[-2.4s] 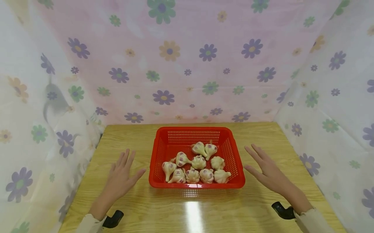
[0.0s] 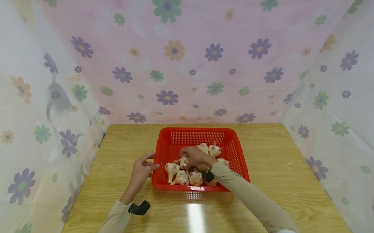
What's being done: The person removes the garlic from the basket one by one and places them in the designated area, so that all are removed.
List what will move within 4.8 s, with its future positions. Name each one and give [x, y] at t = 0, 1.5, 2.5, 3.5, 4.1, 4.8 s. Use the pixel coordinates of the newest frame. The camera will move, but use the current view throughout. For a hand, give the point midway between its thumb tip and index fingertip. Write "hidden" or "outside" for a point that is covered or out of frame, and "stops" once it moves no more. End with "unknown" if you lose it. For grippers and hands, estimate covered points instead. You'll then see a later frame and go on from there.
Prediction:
white garlic bulb with purple marks: [185, 162] [209, 144] [237, 138] [249, 141] [249, 145] [248, 151]
right hand: [186, 164] [210, 146] [240, 136] [252, 138] [252, 143] [251, 148]

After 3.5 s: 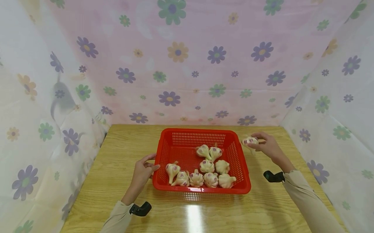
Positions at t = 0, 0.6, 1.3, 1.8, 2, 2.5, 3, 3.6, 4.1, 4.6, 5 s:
white garlic bulb with purple marks: [251, 143] [250, 147] [249, 153] stops
right hand: [253, 140] [253, 145] [252, 150] [251, 149] [251, 150] [254, 146] [250, 141] [236, 141] [222, 145] [211, 146] [204, 150]

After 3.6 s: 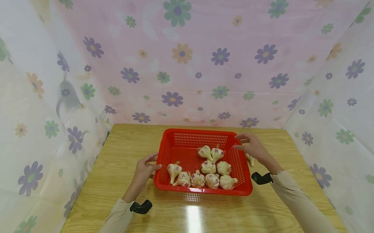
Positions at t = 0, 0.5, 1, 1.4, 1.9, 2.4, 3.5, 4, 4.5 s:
white garlic bulb with purple marks: [205, 152] [205, 152] [205, 152] [203, 152] [198, 156] [194, 157] [196, 153] [200, 149] [211, 145]
right hand: [238, 143] [224, 146] [213, 147] [206, 151] [199, 157] [194, 157] [196, 153] [200, 149] [212, 144]

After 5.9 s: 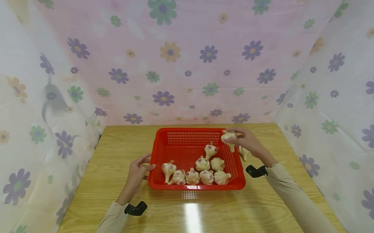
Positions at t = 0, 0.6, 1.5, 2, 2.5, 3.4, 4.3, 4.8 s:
white garlic bulb with purple marks: [229, 139] [241, 139] [249, 141] [253, 141] [258, 144] [259, 149] stops
right hand: [230, 136] [241, 136] [250, 137] [255, 136] [259, 139] [260, 145] [257, 140] [240, 135]

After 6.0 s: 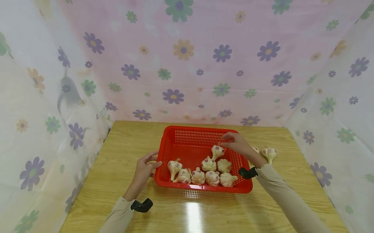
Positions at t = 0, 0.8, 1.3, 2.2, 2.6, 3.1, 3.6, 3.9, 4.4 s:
white garlic bulb with purple marks: [217, 151] [217, 151] [216, 151] [217, 150] [218, 150] [220, 147] [226, 144] [232, 144] [241, 145]
right hand: [224, 142] [220, 145] [219, 148] [219, 151] [219, 146] [221, 144] [228, 141] [233, 140] [242, 142]

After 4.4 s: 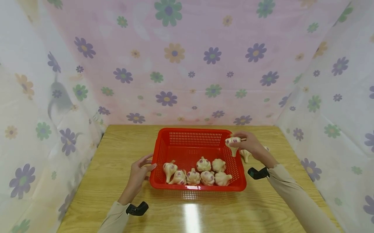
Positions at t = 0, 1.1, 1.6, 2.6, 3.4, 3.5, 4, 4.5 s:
white garlic bulb with purple marks: [233, 144] [250, 141] [257, 144] [271, 148] [277, 150] stops
right hand: [235, 141] [252, 137] [260, 140] [274, 143] [282, 146] stops

